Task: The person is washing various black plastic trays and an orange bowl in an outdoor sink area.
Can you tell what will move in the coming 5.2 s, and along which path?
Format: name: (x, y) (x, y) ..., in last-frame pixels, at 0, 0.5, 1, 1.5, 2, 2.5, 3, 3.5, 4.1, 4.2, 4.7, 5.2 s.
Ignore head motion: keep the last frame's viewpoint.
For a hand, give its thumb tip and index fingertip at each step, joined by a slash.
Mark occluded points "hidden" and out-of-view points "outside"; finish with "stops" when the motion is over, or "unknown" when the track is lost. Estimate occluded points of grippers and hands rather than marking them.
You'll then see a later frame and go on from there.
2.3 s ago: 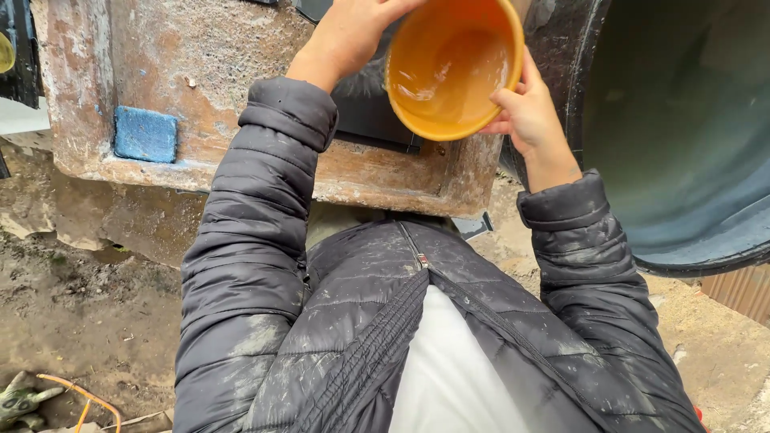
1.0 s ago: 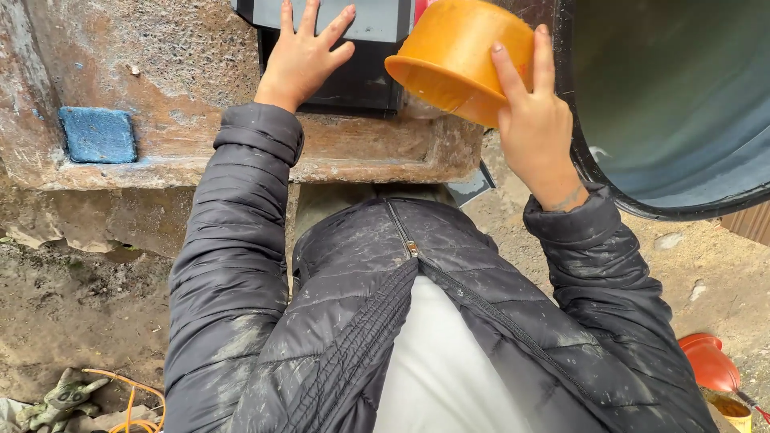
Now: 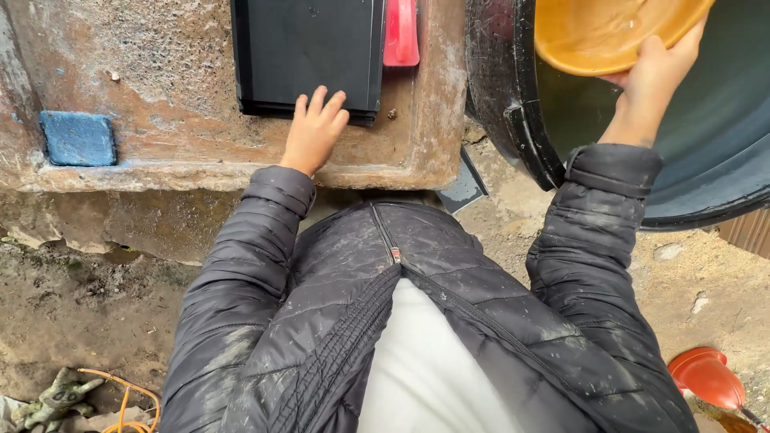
orange plastic bowl: (620, 18) (610, 9) (338, 66) (312, 84) (241, 92) (82, 142) (19, 109) (17, 73) outside outside outside outside
black plastic tray: (309, 46) (300, 53) (251, 54) (251, 54) (251, 54) (251, 54) (251, 54) (251, 54) (251, 54) (251, 54) (254, 31) outside
stack of black plastic trays: (283, 109) (285, 105) (292, 114) (292, 114) (292, 114) (292, 114) (292, 114) (292, 114) (292, 114) (292, 114) (298, 95) (284, 98)
left hand: (333, 123)/(341, 115) (364, 110)/(369, 105) (356, 140)/(355, 116) (368, 145)/(368, 135) (316, 132)/(318, 119) (227, 135)/(171, 123) (225, 116)/(162, 107) (223, 109)/(169, 97) (267, 108)/(230, 77) (265, 95)/(227, 59) (232, 52)/(221, 38) (258, 87)/(241, 67)
right hand: (653, 45)/outside outside (433, 23)/(418, 11) (418, 32)/(373, 7) (378, 27)/outside (232, 67)/outside (214, 30)/outside outside outside outside outside outside

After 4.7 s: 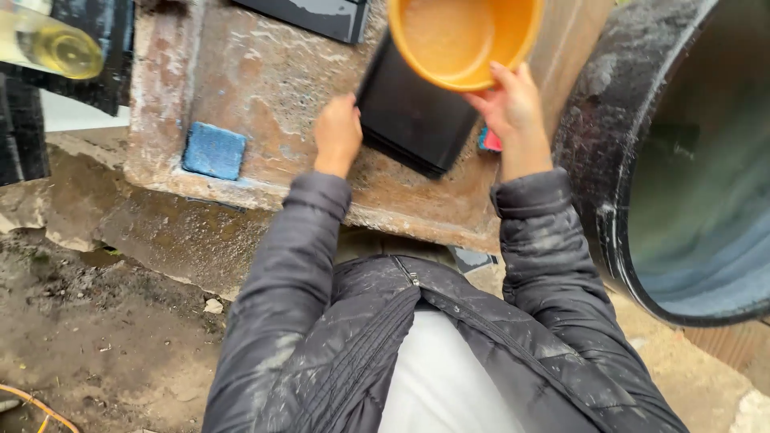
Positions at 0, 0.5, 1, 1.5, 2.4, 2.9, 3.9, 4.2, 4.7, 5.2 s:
orange plastic bowl: (463, 30) outside stops
pink scrub brush with blue bristles: (490, 138) (490, 138) (491, 129) (219, 149) (449, 135) (450, 92) (445, 42) (443, 26) outside (406, 29)
black plastic tray: (419, 106) (442, 63) (451, 69) stops
stack of black plastic trays: (399, 154) (390, 155) (426, 153) stops
left hand: (356, 108)/(353, 95) (366, 138)/(359, 120) (354, 147)/(342, 120) (277, 159)/(218, 149) (436, 190)/(429, 147) (441, 178)/(438, 138) (438, 176)/(438, 140) (444, 172)/(439, 129) (427, 166)/(449, 126) (434, 164)/(444, 131)
right hand: (498, 64)/(501, 48) outside (482, 139)/(505, 115) (276, 155)/(255, 124) (450, 150)/(462, 123) (455, 108)/(457, 85) unknown

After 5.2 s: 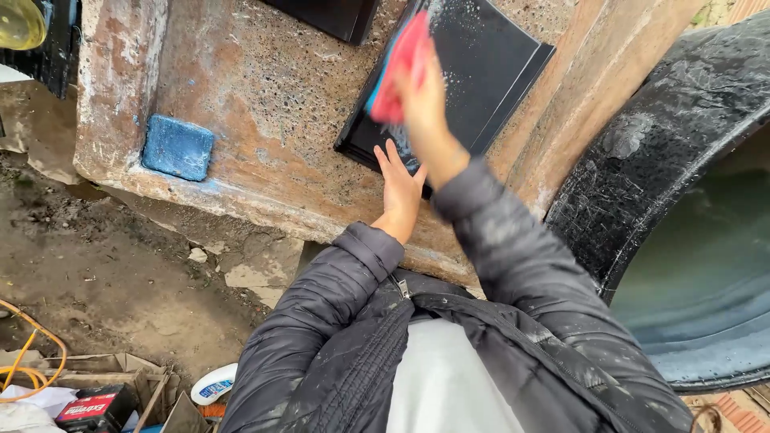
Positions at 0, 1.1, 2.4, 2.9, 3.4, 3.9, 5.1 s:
pink scrub brush with blue bristles: (398, 70) (397, 83) (445, 108) (500, 73) (462, 28) (475, 86) (435, 166)
left hand: (412, 183)/(429, 150) (427, 176)/(432, 146) (402, 174)/(391, 108) (395, 180)/(394, 99) (397, 179)/(393, 95) (411, 151)/(388, 92) (408, 146)/(384, 83)
right hand: (403, 59)/(423, 32) (414, 62)/(394, 74) (472, 82)/(462, 65) (506, 76)/(490, 78) outside (483, 61)/(487, 42) (417, 176)/(418, 155)

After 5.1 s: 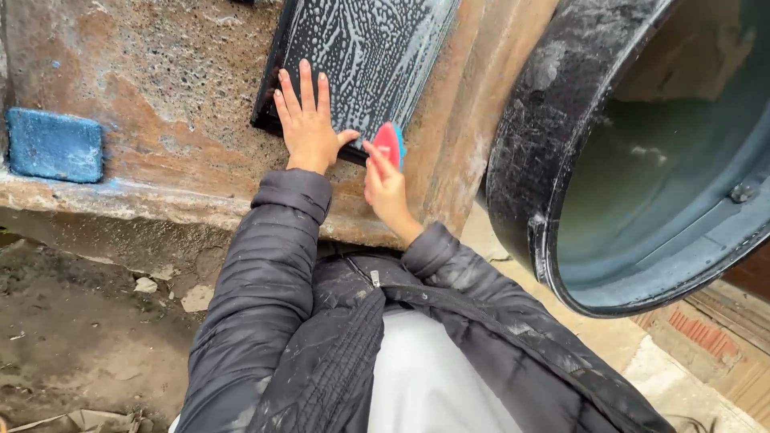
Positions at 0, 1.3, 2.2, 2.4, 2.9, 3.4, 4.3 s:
pink scrub brush with blue bristles: (387, 149) (398, 148) (481, 40) (449, 105) (446, 152) (424, 155) (456, 153)
black plastic tray: (359, 54) outside (341, 5) (326, 69) (338, 105) (315, 85) (300, 86)
left hand: (357, 135)/(320, 74) (439, 50)/(425, 45) (229, 80)/(255, 84) (249, 160)/(267, 154) (250, 173)/(253, 179) (310, 132)/(264, 73) (407, 145)/(405, 142)
right hand: (371, 162)/(368, 142) (378, 160)/(372, 144) (454, 42)/(450, 33) (455, 100)/(451, 87) (455, 152)/(454, 138) (439, 155)/(442, 145) (462, 168)/(470, 161)

